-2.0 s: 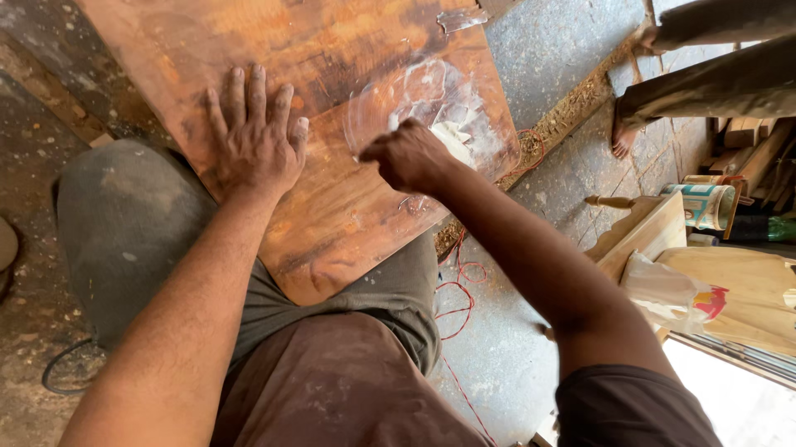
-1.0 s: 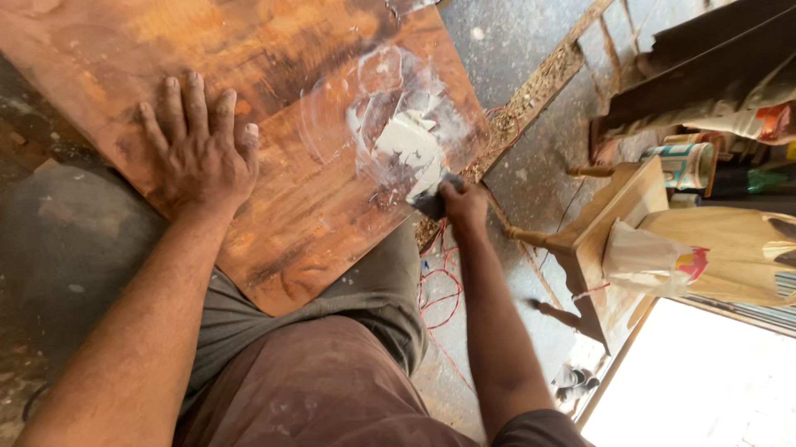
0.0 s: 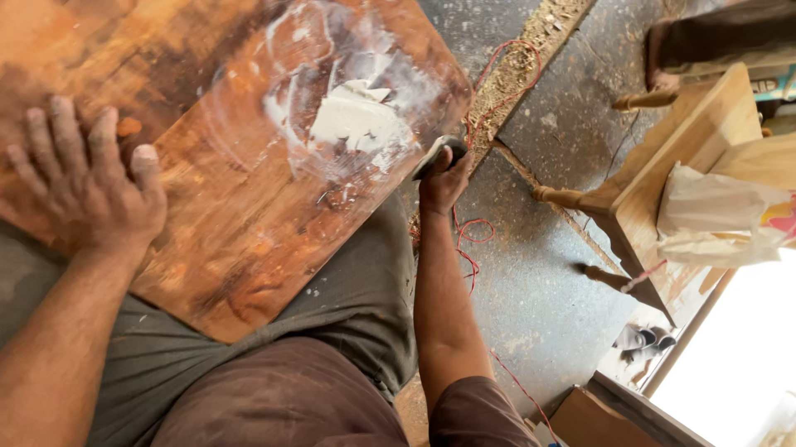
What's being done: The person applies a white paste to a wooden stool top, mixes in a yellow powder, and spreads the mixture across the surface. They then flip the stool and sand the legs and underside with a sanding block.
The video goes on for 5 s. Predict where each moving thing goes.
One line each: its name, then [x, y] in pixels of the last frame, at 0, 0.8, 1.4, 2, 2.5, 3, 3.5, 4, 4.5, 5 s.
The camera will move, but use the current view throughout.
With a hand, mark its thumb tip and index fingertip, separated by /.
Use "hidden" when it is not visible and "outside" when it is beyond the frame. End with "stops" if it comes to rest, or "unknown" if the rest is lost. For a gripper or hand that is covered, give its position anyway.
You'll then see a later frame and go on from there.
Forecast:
metal putty scraper: [438, 156] [410, 174] [377, 225] [372, 207] [527, 247] [525, 325] [519, 286] [461, 180] [431, 161] [431, 160]
left hand: [140, 146]/[107, 109] [129, 164]/[93, 117] [126, 162]/[87, 115] [122, 163]/[82, 117] [96, 158]/[64, 114] [135, 150]/[104, 116] [137, 156]/[114, 128] [90, 120]/[66, 107] [13, 1]/outside [21, 92]/outside
right hand: [447, 152]/[453, 153] [404, 161]/[412, 158] [370, 206]/[368, 167] [356, 193]/[346, 160] [526, 242]/[524, 203] [534, 287]/[552, 257] [543, 285]/[568, 256] [488, 177]/[492, 156] [460, 154]/[458, 146] [446, 164]/[442, 154]

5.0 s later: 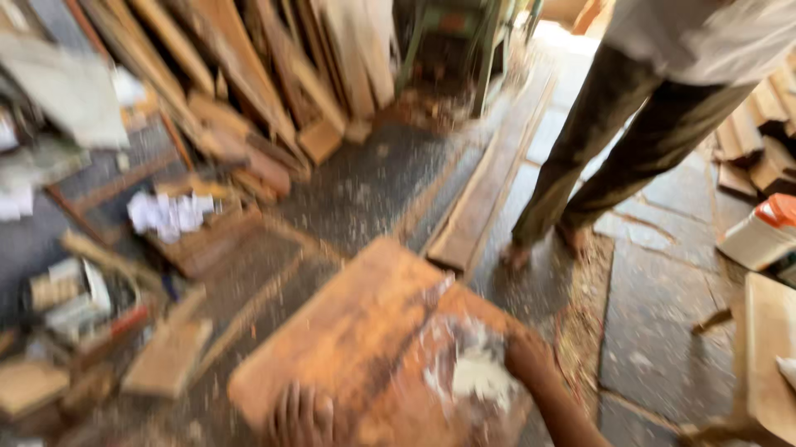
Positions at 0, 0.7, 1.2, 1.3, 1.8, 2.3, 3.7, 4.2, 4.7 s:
metal putty scraper: [504, 353] [480, 336] [465, 365] [473, 367] [482, 369] [482, 373] [486, 372] stops
left hand: [312, 370]/[297, 355] [303, 375]/[285, 358] [295, 369]/[278, 353] [290, 367]/[274, 353] [287, 358]/[272, 345] [284, 359]/[269, 342] [283, 360]/[267, 349] [283, 363]/[267, 351] [287, 365]/[271, 355]
right hand: [513, 349]/[509, 346] [488, 341]/[486, 338] [472, 370]/[471, 365] [479, 371]/[475, 362] [485, 367]/[481, 369] [484, 368]/[480, 368] [488, 373]/[494, 372] stops

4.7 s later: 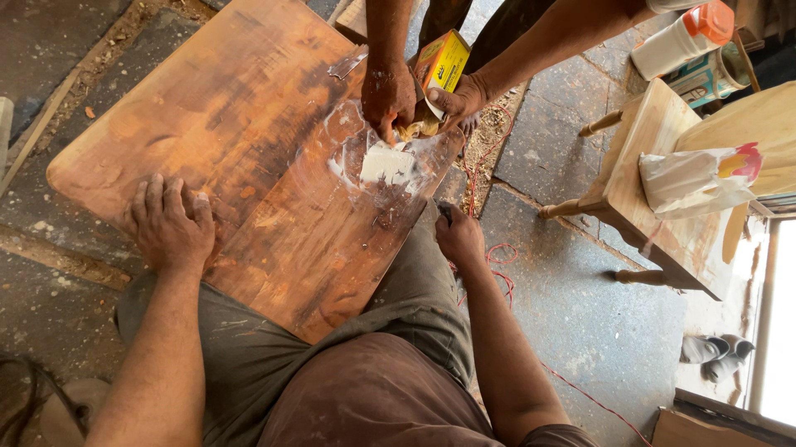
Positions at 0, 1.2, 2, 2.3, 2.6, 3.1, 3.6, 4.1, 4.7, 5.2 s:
metal putty scraper: [442, 214] [438, 222] [436, 216] [438, 209] [441, 204] [415, 154] [414, 176] [397, 181] [394, 186] [419, 176]
left hand: [201, 197]/[178, 184] [202, 212]/[184, 196] [212, 212]/[188, 200] [213, 215]/[190, 204] [218, 216]/[193, 207] [223, 223]/[197, 214] [230, 235]/[210, 231] [241, 232]/[218, 229] stops
right hand: [442, 219]/[442, 209] [441, 216]/[441, 210] [439, 210]/[437, 210] [443, 202]/[441, 203] [446, 197]/[444, 201] [422, 154]/[417, 149] [410, 166]/[410, 165] [408, 188]/[395, 185] [403, 185]/[394, 192] [425, 175]/[426, 170]

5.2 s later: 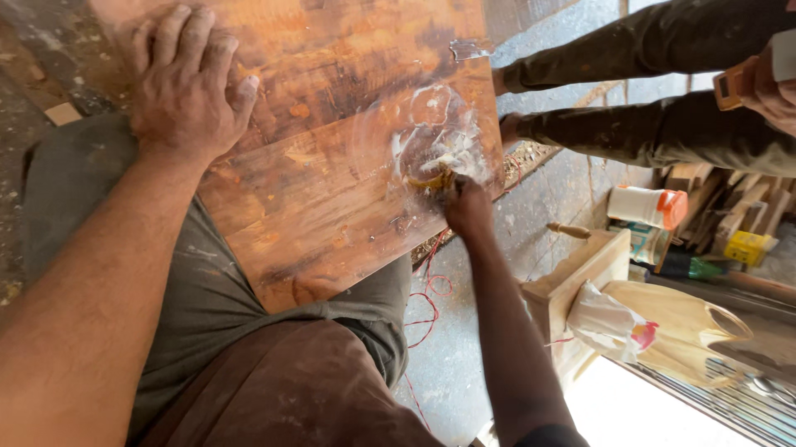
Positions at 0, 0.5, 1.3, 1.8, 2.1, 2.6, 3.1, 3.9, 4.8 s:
metal putty scraper: [448, 186] [468, 162] [407, 175] [463, 169] [438, 198] [455, 210] [461, 157] [459, 185] [452, 155]
left hand: [243, 89]/[220, 55] [253, 94]/[220, 60] [248, 92]/[212, 56] [232, 99]/[205, 66] [227, 88]/[209, 57] [243, 84]/[220, 55] [247, 94]/[223, 61] [250, 88]/[230, 57] [244, 81]/[214, 46]
right hand: [455, 191]/[458, 186] [471, 143]/[473, 141] [424, 183]/[408, 171] [481, 167]/[466, 161] [445, 200]/[442, 183] [455, 203]/[444, 191] [466, 166]/[462, 155] [461, 186]/[461, 181] [461, 137]/[463, 131]

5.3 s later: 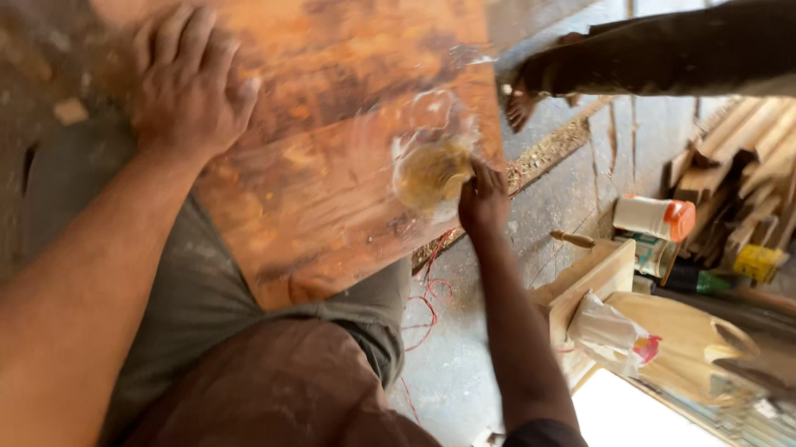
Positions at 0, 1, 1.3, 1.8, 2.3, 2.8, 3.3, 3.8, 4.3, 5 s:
metal putty scraper: [469, 174] [458, 173] [451, 166] [463, 170] [464, 192] [458, 164] [469, 191] [475, 157] [407, 237] [484, 178]
left hand: [237, 90]/[219, 58] [232, 94]/[208, 66] [241, 85]/[227, 57] [248, 80]/[229, 48] [256, 93]/[238, 64] [264, 88]/[237, 55] [246, 94]/[217, 64] [252, 87]/[223, 51] [241, 81]/[218, 40] [247, 90]/[226, 54]
right hand: [457, 181]/[448, 166] [466, 171]/[448, 163] [452, 192]/[437, 179] [446, 189]/[446, 183] [470, 212]/[463, 196] [480, 163]/[469, 154] [464, 188]/[457, 179] [481, 154]/[484, 152] [429, 240]/[414, 227] [494, 184]/[502, 177]

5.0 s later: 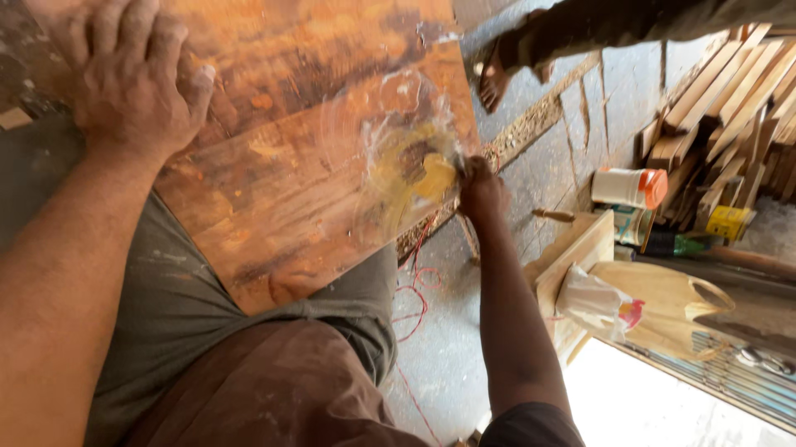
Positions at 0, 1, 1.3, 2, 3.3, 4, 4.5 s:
metal putty scraper: [453, 168] [385, 194] [388, 151] [341, 97] [428, 128] outside outside
left hand: [189, 83]/[160, 43] [202, 85]/[172, 52] [198, 89]/[165, 51] [207, 78]/[177, 44] [181, 67]/[159, 44] outside outside/[73, 2]
right hand: [463, 173]/[471, 166] [405, 190]/[397, 178] [410, 154]/[410, 145] [352, 105]/[341, 83] [444, 143]/[437, 125] outside outside

